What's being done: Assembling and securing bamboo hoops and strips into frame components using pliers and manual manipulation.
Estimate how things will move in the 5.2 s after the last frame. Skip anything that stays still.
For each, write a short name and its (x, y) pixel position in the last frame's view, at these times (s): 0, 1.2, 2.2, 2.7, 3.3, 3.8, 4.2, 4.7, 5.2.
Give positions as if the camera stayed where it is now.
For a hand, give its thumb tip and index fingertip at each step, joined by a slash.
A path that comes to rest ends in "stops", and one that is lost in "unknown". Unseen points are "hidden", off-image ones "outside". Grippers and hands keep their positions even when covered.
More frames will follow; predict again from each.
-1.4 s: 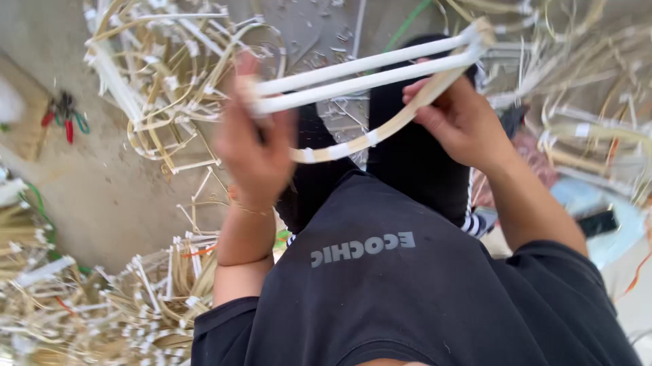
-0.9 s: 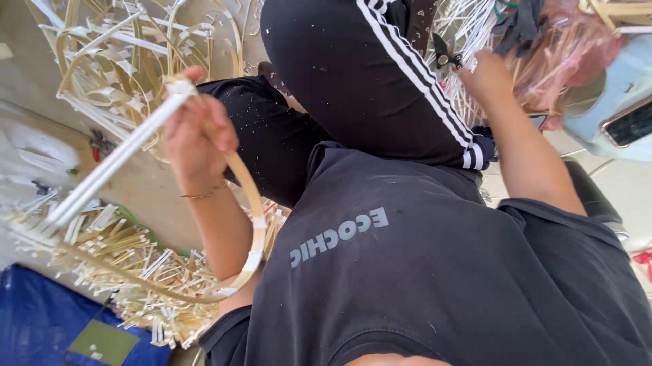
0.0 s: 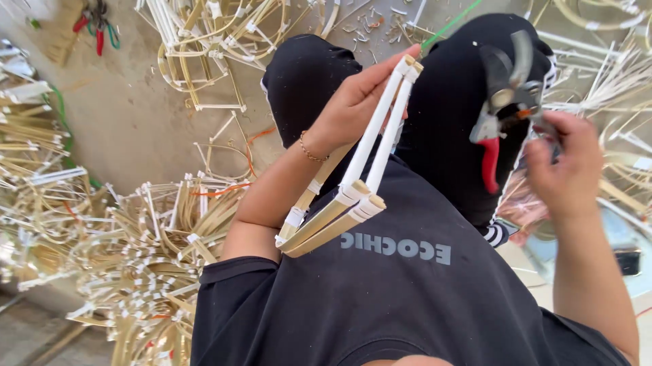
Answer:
U-shaped bamboo frame with white crossbars: (348, 168) (350, 110) outside outside outside outside outside outside outside
dark gray cloth glove with red trim: (562, 125) (562, 125) outside outside outside outside outside outside outside
left hand: (394, 81)/(416, 48) (311, 39)/(318, 45) (313, 2)/outside outside outside (362, 2)/outside outside (376, 4)/outside (382, 8)/outside
right hand: (526, 144)/(557, 117) (539, 147)/(555, 150) outside outside outside outside outside outside outside

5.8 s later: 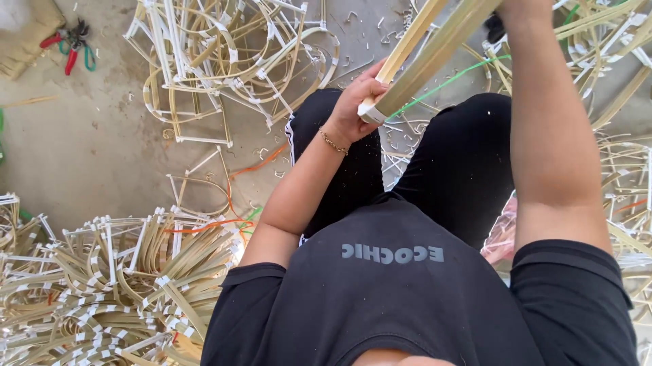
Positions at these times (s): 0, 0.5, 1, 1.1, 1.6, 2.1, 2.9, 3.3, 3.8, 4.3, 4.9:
U-shaped bamboo frame with white crossbars: (428, 51) (430, 61) (369, 64) (382, 56) (413, 63) (412, 63) (397, 69) (393, 51) (402, 57) (412, 71) (454, 77)
dark gray cloth glove with red trim: (495, 24) (436, 11) (413, 52) (407, 62) (415, 31) (392, 51) (444, 67) (446, 71) (449, 77) (440, 63) (431, 58)
left hand: (383, 87)/(400, 55) (375, 82)/(394, 64) (387, 91)/(400, 63) (387, 89)/(395, 68) (388, 85)/(399, 61) (383, 87)/(391, 61) (383, 84)/(392, 55) (385, 85)/(395, 64) (360, 74)/(349, 41) (405, 105)/(409, 80) (392, 107)/(399, 76)

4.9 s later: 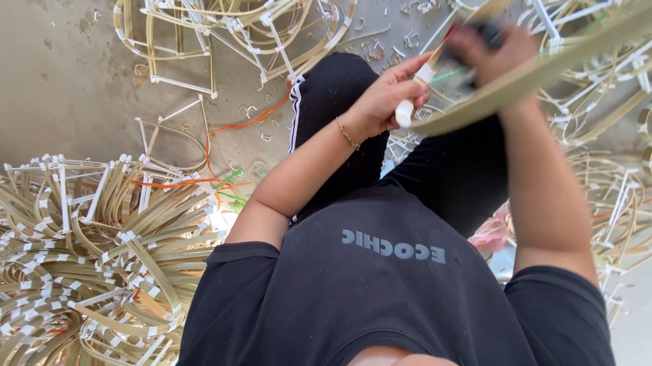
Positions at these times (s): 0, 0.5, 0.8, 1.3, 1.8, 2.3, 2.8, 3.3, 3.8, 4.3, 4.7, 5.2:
U-shaped bamboo frame with white crossbars: (499, 66) (474, 39) (480, 31) (490, 30) (451, 41) (473, 62) (455, 61) (458, 105) (399, 98) (435, 79) (505, 106) (482, 144)
dark gray cloth glove with red trim: (479, 39) (513, 36) (531, 35) outside (453, 66) (450, 56) (447, 38) (447, 49) (560, 58) hidden hidden hidden
left hand: (423, 88)/(436, 54) (424, 89)/(442, 68) (420, 88)/(438, 67) (422, 88)/(440, 62) (417, 80)/(429, 66) (418, 80)/(428, 49) (424, 75)/(433, 47) (418, 86)/(431, 57) (413, 79)/(421, 69) (411, 49)/(413, 37) (375, 99)/(366, 51) (381, 84)/(386, 42)

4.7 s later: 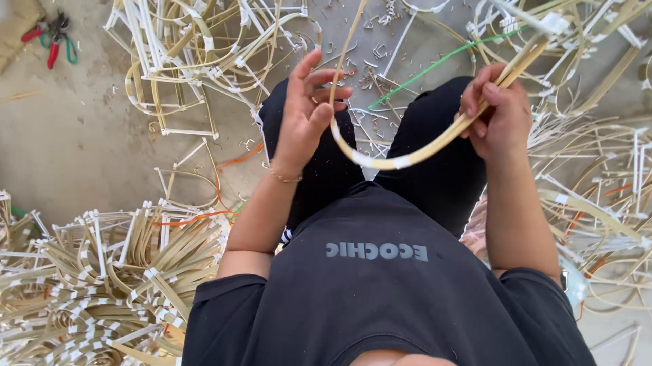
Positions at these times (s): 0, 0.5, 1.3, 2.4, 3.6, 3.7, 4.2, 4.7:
U-shaped bamboo frame with white crossbars: (433, 76) (412, 114) (190, 51) stops
U-shaped bamboo frame with white crossbars: hidden hidden hidden (547, 80) (389, 40) (387, 40) (233, 78) (235, 101)
green plastic ribbon: (489, 41) (489, 41) (489, 41) (419, 13) (402, 65) (375, 63) (310, 63) (274, 70)
left hand: (331, 97)/(316, 56) (333, 82)/(323, 43) (170, 32)/(132, 25) (379, 50)/(355, 1) (340, 22)/(357, 18) (347, 23)/(365, 17) (307, 21)/(332, 41) (320, 21)/(341, 39)
right hand: (493, 84)/(486, 82) (460, 138)/(457, 137) (545, 90)/(560, 72) (648, 130)/(631, 152) (481, 58)/(473, 38) (434, 59)/(423, 43) (414, 52)/(416, 56) (404, 60)/(434, 40)

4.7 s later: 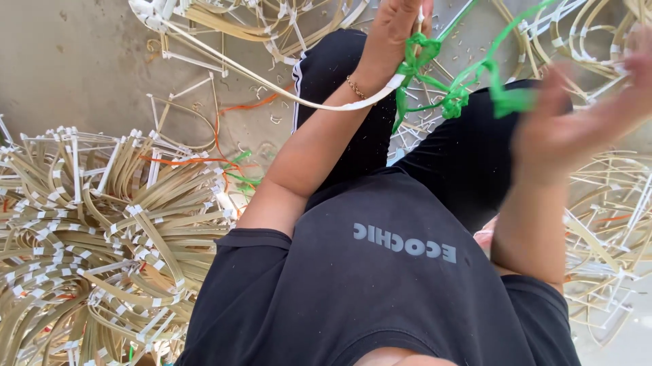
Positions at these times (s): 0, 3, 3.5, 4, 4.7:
U-shaped bamboo frame with white crossbars: (285, 61) (475, 50) outside outside (541, 99)
green plastic ribbon: (453, 81) (442, 101) (489, 200) (519, 261) (493, 227)
left hand: outside/(426, 19) outside/(433, 26) outside outside (467, 50)/(469, 31)
right hand: (509, 72)/(555, 59) (479, 85)/(474, 86) unknown

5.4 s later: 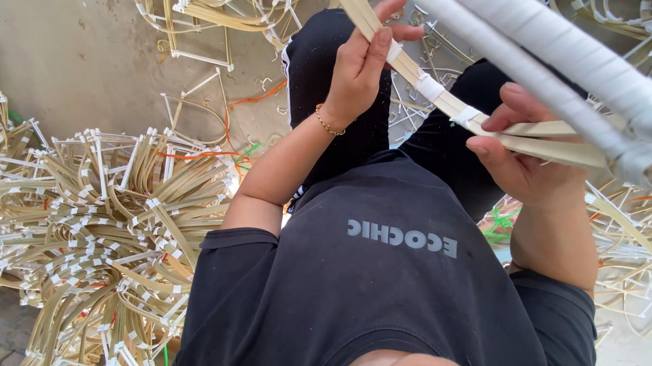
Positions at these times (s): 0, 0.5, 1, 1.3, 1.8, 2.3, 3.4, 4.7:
dark gray cloth glove with red trim: hidden hidden (548, 143) (547, 142) (536, 144) outside outside outside
U-shaped bamboo frame with white crossbars: (509, 91) (527, 99) outside outside outside (463, 17) outside outside
left hand: (384, 34)/(397, 2) (441, 48)/(451, 23) (406, 10)/outside outside (409, 10)/outside (462, 18)/outside (441, 24)/outside outside
right hand: (473, 139)/(521, 92) (552, 118)/(590, 94) (530, 140)/(544, 136) (523, 150)/(563, 146) (520, 152)/(539, 152) outside outside outside

